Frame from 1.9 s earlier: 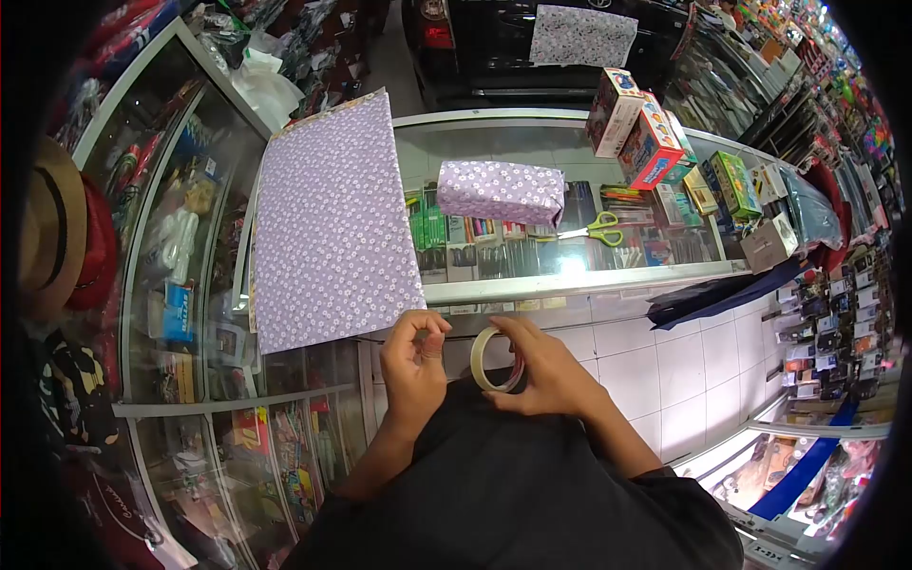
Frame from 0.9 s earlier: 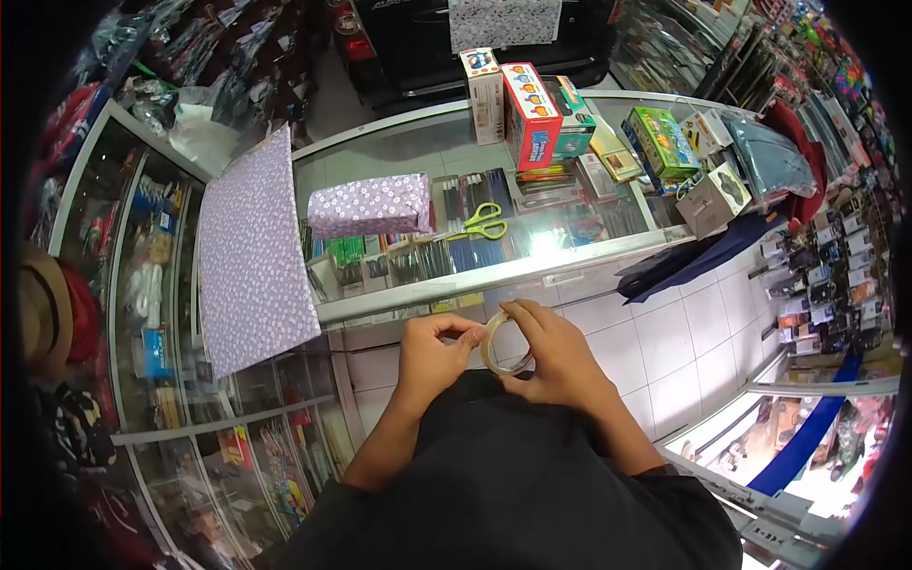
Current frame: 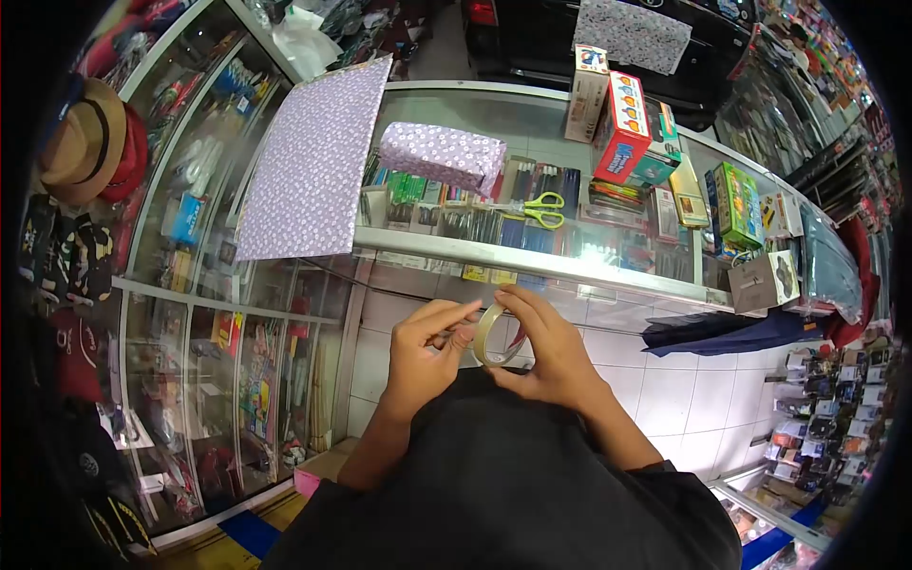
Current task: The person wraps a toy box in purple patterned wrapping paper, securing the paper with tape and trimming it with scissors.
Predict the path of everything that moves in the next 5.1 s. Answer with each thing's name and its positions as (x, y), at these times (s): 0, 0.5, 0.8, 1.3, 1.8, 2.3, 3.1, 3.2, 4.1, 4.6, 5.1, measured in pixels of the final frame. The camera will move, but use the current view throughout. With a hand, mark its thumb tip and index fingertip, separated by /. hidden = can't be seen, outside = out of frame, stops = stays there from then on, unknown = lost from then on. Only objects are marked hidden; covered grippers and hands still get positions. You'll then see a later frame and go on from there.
clear tape roll: (500, 335) (480, 323) (460, 310) (420, 292) (413, 294) (425, 305) (500, 253) (500, 246) (550, 224) (558, 220) (565, 225)
box wrapped in purple floral paper: (443, 157) (443, 157) (443, 157) (443, 157) (443, 157) (443, 157) (443, 157) (443, 157) (445, 153) (448, 152) (470, 127)
left hand: (474, 323)/(475, 302) (454, 313)/(452, 308) (440, 289)/(431, 290) (398, 265)/(397, 270) (411, 279)/(407, 275) (431, 283)/(426, 279) (491, 242)/(478, 235) (496, 233)/(481, 229) (480, 194)/(499, 121) (483, 197)/(497, 137) (491, 160)/(459, 79)
right hand: (497, 370)/(501, 294) (484, 358)/(473, 287) (462, 346)/(457, 272) (411, 328)/(435, 253) (407, 299)/(415, 258) (442, 300)/(438, 297) (489, 262)/(477, 263) (497, 252)/(486, 259) (539, 223)/(532, 234) (548, 215)/(541, 231) (555, 205)/(550, 222)

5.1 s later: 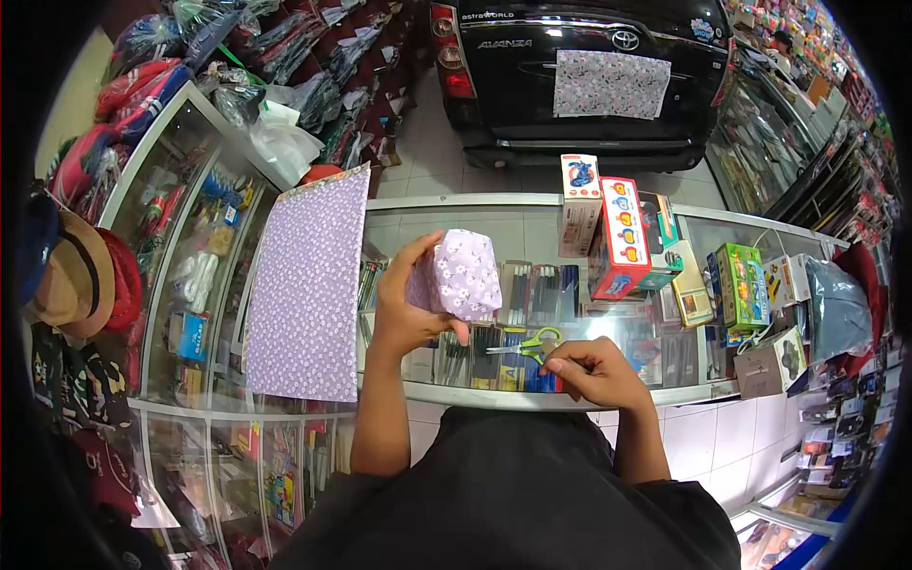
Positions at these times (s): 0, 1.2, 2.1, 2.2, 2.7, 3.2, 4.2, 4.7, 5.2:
clear tape roll: (561, 379) (560, 372) (562, 370) (562, 370) (571, 357) (566, 356) hidden hidden hidden
box wrapped in purple floral paper: (456, 276) (481, 317) (491, 304) (480, 295) (485, 288) (472, 280) stops
left hand: (481, 328)/(436, 236) (464, 282)/(455, 243) (503, 341)/(460, 266) (504, 344)/(471, 279) (483, 356)/(508, 320) (470, 355)/(476, 322) (467, 318)/(447, 261) (469, 323)/(451, 258) (464, 316)/(455, 305)
right hand: (550, 363)/(547, 375) (551, 352)/(547, 362) (557, 349)/(551, 363) (556, 348)/(551, 362) (572, 345)/(565, 360) (564, 344)/(561, 357) (494, 322)/(502, 319) (476, 325)/(494, 319) (473, 314)/(475, 313)

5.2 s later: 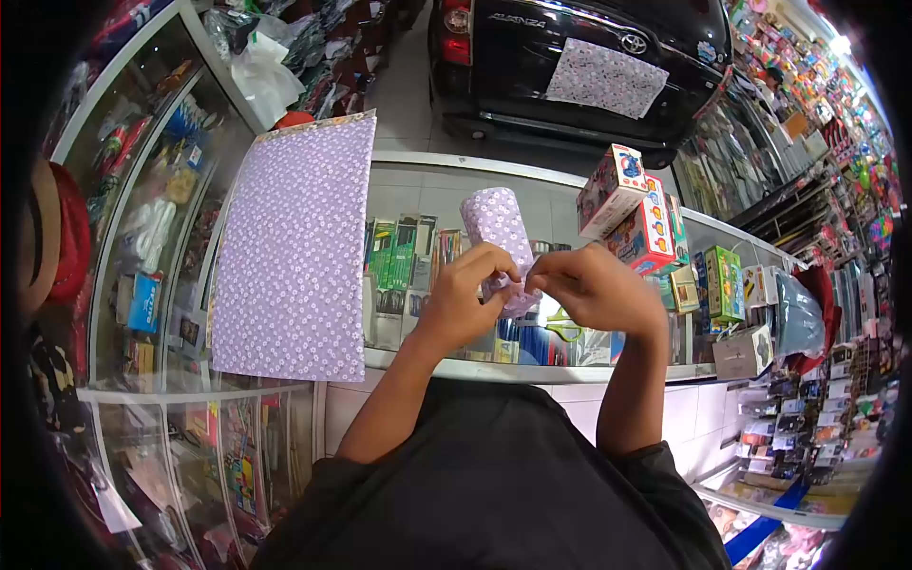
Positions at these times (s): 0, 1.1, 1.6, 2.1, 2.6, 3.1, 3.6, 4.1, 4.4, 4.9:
box wrapped in purple floral paper: (499, 245) (499, 245) (499, 245) (509, 256) stops
left hand: (514, 287)/(510, 275) (526, 324)/(524, 320) (527, 311)/(522, 310) (503, 292)/(536, 221) (504, 296)/(531, 217) (504, 295)/(535, 218) (500, 288)/(536, 219) (495, 307)/(536, 218) (496, 306)/(538, 218) (489, 297)/(540, 216)
right hand: (541, 286)/(538, 285) (539, 325)/(543, 311) (556, 314)/(556, 317) (545, 296)/(556, 294) (538, 290)/(550, 289) (513, 294)/(541, 291) (513, 296)/(551, 280) (517, 304)/(555, 276) (523, 299)/(555, 291) (529, 294)/(549, 287)

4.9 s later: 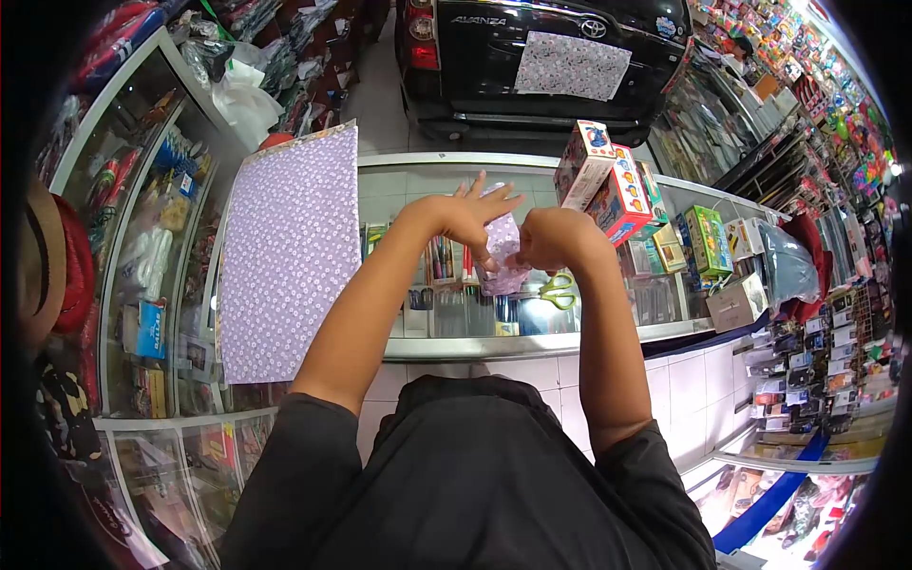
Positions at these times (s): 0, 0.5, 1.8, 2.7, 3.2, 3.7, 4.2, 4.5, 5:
clear tape roll: hidden hidden (540, 233) (569, 262) (575, 232) (582, 236) (580, 235) (576, 221) (558, 215)
box wrapped in purple floral paper: (500, 241) (501, 242) (496, 227) (525, 238) stops
green-handled scissors: (547, 292) (547, 292) hidden (555, 312) (573, 327) (541, 308) (540, 300) (542, 303) (560, 324)
left hand: (482, 275)/(520, 196) (493, 280)/(523, 198) (524, 289)/(539, 223) (578, 234)/(580, 240) (576, 244)/(582, 213) (584, 248)/(587, 218) (585, 247)/(586, 216) (579, 239)/(581, 209) (563, 212)/(552, 189)
right hand: (519, 267)/(537, 258) (524, 269)/(537, 243) (551, 263)/(543, 206) (570, 314)/(571, 301) (565, 350)/(589, 351) (532, 325)/(562, 340) (537, 318)/(566, 333) (543, 323)/(565, 328) (562, 352)/(583, 316)

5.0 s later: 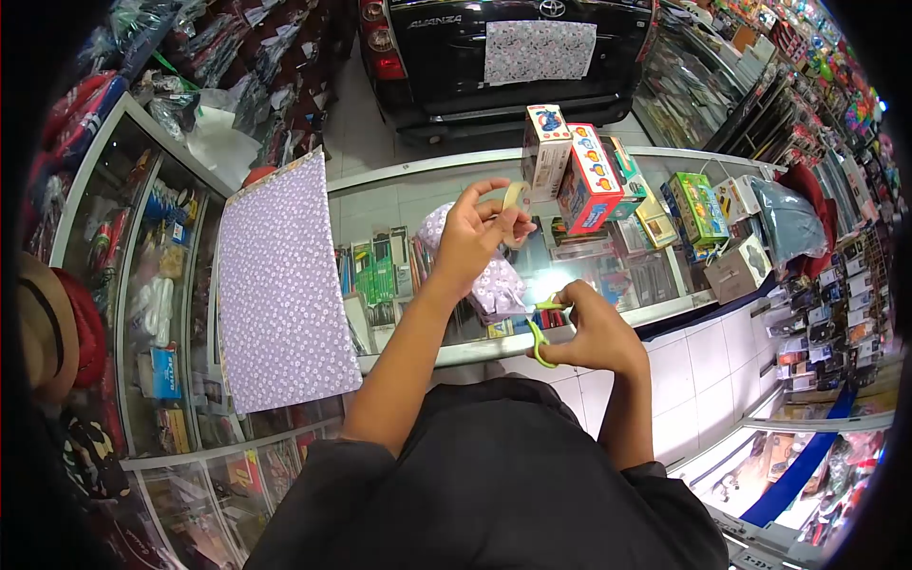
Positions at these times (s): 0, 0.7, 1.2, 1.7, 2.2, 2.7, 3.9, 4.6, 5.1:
clear tape roll: (514, 211) (507, 210) (505, 207) (507, 208) (510, 211) (505, 207) (399, 240) (357, 270) (456, 328)
box wrapped in purple floral paper: (476, 264) (476, 264) (476, 264) (476, 264) (467, 237) (464, 247) (442, 251) (445, 260) (449, 257)
green-handled scissors: (536, 322) (556, 271) stops
left hand: (517, 207)/(507, 184) (511, 215)/(498, 191) (510, 216)/(496, 188) (513, 221)/(499, 192) (514, 226)/(502, 197) (509, 223)/(495, 192) (395, 265)/(371, 229) (343, 295)/(324, 255) (425, 318)/(423, 256)
right hand: (538, 351)/(562, 309) (572, 287)/(574, 274) (538, 337)/(515, 308) (509, 343)/(500, 306) (518, 332)/(508, 292) (507, 335)/(500, 303) (493, 293)/(522, 266) (458, 283)/(494, 267) (466, 303)/(462, 314)

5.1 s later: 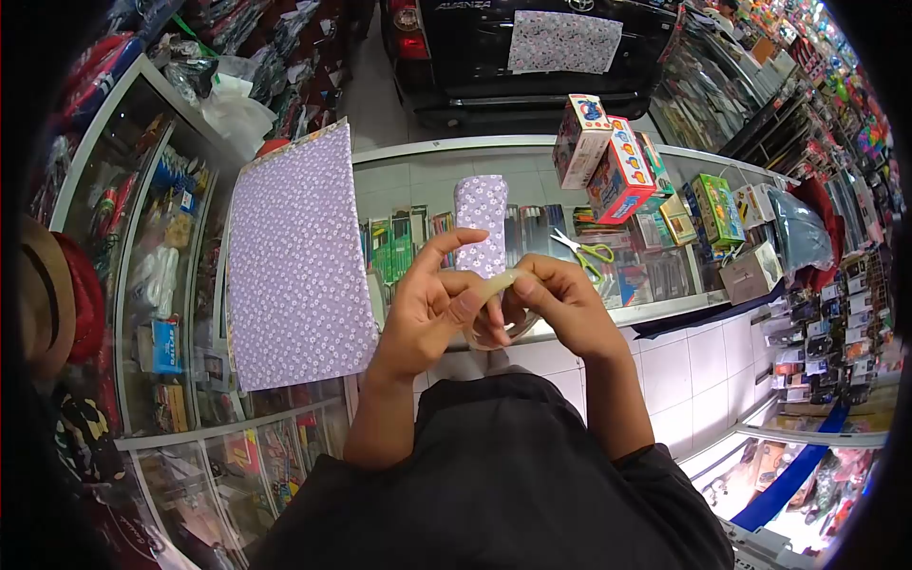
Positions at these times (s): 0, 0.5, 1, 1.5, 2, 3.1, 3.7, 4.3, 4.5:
clear tape roll: (504, 305) (535, 285) (521, 302) (527, 363) (506, 394) hidden hidden hidden hidden
left hand: (481, 292)/(472, 230) (499, 327)/(494, 284) (471, 318)/(479, 320) (461, 354)/(467, 355) (458, 397)/(463, 393) (321, 492)/(319, 476) (340, 449)/(344, 448) (325, 434)/(327, 435) (322, 432)/(325, 431)
right hand: (515, 280)/(507, 292) (584, 252)/(563, 283) (564, 265)/(546, 297) (559, 344)/(564, 378) (481, 382)/(469, 385) (313, 491)/(319, 491) (335, 451)/(341, 447) (325, 436)/(330, 435) (326, 433)/(330, 433)

